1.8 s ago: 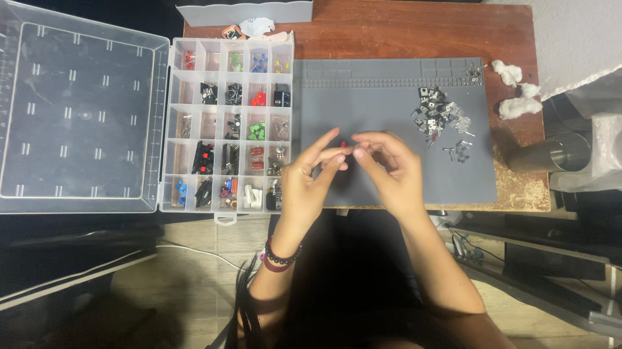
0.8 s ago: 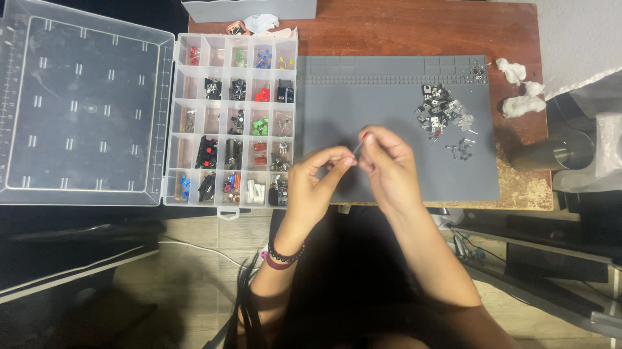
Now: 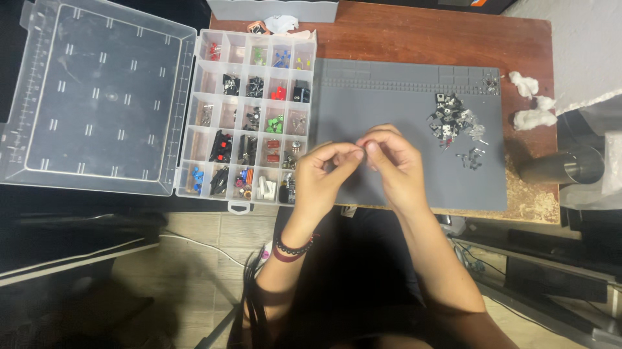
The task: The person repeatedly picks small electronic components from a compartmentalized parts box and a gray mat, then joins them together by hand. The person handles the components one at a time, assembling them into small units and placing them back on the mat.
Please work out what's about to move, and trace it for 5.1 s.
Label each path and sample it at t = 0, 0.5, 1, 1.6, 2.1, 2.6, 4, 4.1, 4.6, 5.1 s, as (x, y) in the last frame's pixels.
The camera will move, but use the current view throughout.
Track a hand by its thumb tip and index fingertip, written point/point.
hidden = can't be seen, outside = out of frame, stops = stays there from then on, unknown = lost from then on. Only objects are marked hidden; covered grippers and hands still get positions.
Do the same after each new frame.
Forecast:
red LED with wire legs: (363, 144) (364, 148) (356, 141) (357, 143) (319, 136) (223, 36) hidden hidden hidden hidden
small red LED with wire legs: (441, 145) (441, 145) (441, 145) (441, 145) (441, 145) (441, 145) hidden hidden (444, 145) (410, 139)
left hand: (364, 156)/(361, 151) (361, 157)/(362, 153) (347, 151)/(344, 139) (353, 149)/(355, 144) (320, 143)/(318, 140) (271, 148)/(271, 147) (374, 153)/(373, 152) (384, 154)/(381, 151) (388, 153)/(387, 152) (378, 156)/(378, 141)
right hand: (367, 140)/(358, 144) (369, 137)/(360, 146) (361, 134)/(353, 139) (360, 135)/(359, 141) (319, 130)/(321, 131) (222, 36)/(226, 37) (460, 146)/(469, 141) (454, 151)/(466, 143) (442, 150)/(450, 145) (407, 139)/(413, 138)

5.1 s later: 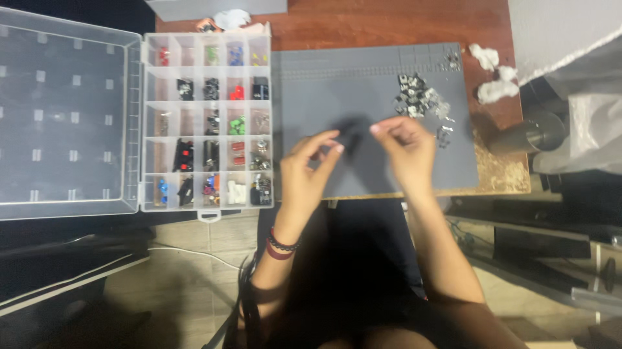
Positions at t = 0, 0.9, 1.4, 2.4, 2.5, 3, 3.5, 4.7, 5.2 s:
small red LED with wire legs: (372, 127) (316, 138) (312, 139) (319, 141) (320, 142) (318, 142) (303, 137) (315, 138) (318, 144)
left hand: (339, 148)/(337, 133) (315, 143)/(318, 138) (314, 143)/(313, 143) (320, 146)/(319, 142) (321, 146)/(320, 140) (315, 145)/(318, 141) (298, 135)/(302, 135) (313, 138)/(312, 137) (315, 141)/(319, 137)
right hand: (371, 126)/(376, 125) (323, 131)/(324, 139) (316, 139)/(316, 136) (326, 140)/(325, 143) (327, 139)/(325, 143) (326, 140)/(322, 148) (313, 139)/(312, 131) (321, 140)/(320, 137) (323, 140)/(321, 140)

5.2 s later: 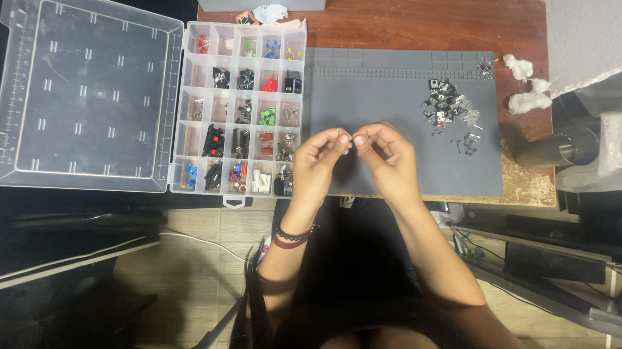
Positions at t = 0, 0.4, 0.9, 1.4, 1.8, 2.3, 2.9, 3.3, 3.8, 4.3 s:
small red LED with wire legs: (352, 138) (355, 136) (348, 137) (339, 100) (217, 43) (202, 42) hidden hidden hidden hidden
left hand: (347, 136)/(352, 133) (351, 139)/(353, 133) (342, 139)/(345, 134) (299, 135)/(299, 132) (263, 140)/(264, 140) (265, 145)/(266, 142) (334, 142)/(335, 138) (372, 143)/(372, 140) (377, 140)/(377, 137) (372, 141)/(372, 138)
right hand: (355, 135)/(353, 135) (358, 132)/(361, 135) (353, 133)/(352, 137) (341, 102)/(340, 105) (219, 46)/(218, 45) (207, 44)/(201, 41) (375, 128)/(378, 122) (441, 138)/(454, 128) (440, 136)/(445, 129) (445, 126)/(445, 123)

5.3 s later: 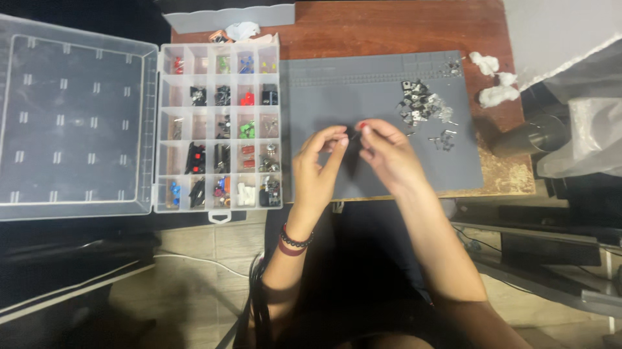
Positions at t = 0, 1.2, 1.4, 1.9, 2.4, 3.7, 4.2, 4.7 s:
red LED with wire legs: (362, 126) (328, 139) (330, 141) (330, 138) (324, 140) (315, 140) (313, 146) (326, 155)
left hand: (345, 140)/(345, 130) (324, 146)/(328, 140) (328, 148)/(329, 143) (327, 149)/(330, 143) (328, 145)/(323, 134) (319, 145)/(316, 138) (315, 150)/(315, 144) (329, 161)/(329, 157)
right hand: (364, 129)/(360, 125) (330, 136)/(327, 137) (333, 135)/(328, 138) (323, 144)/(323, 139) (324, 145)/(326, 142) (318, 149)/(317, 142) (323, 147)/(322, 132) (328, 151)/(325, 148)

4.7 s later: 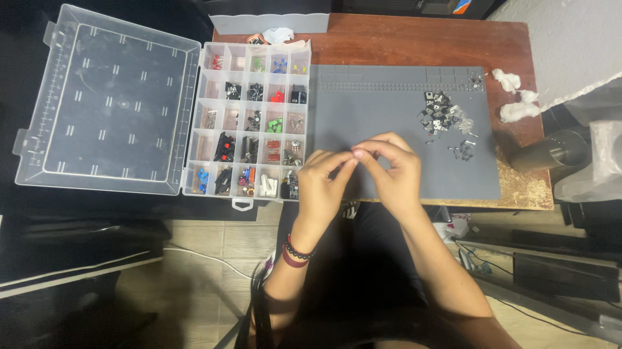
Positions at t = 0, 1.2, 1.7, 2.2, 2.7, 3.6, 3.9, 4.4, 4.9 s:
red LED with wire legs: (354, 153) (348, 148) (359, 156) (361, 154) (355, 151) (271, 87) (214, 45) hidden hidden
left hand: (356, 159)/(357, 155) (345, 154)/(351, 148) (359, 160)/(360, 156) (359, 162)/(363, 154) (354, 155)/(354, 153) (277, 147)/(274, 143) (275, 145)/(274, 141) (277, 147)/(279, 142) (369, 152)/(369, 148)
right hand: (356, 150)/(353, 146) (348, 149)/(351, 144) (359, 145)/(356, 149) (369, 143)/(365, 148) (353, 147)/(354, 150) (272, 91)/(273, 82) (213, 46)/(211, 36) (218, 51)/(216, 39) (448, 109)/(458, 109)

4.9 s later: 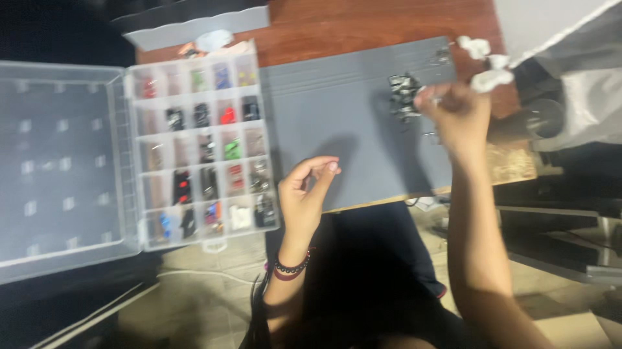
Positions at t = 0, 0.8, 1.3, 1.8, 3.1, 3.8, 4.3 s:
tiny dark component with wire legs: hidden (411, 121) (344, 148) (339, 148) (345, 149) (348, 156) (354, 158)
left hand: (336, 163)/(336, 158) (358, 154)/(359, 149) (343, 149)/(341, 139) (335, 148)/(337, 145) (340, 150)/(340, 144) (345, 158)/(347, 156) (354, 161)/(355, 157)
right hand: (413, 93)/(425, 91) (413, 124)/(414, 124) (347, 148)/(347, 150) (342, 145)/(347, 147) (352, 147)/(353, 146) (350, 150)/(348, 142) (354, 148)/(352, 149)

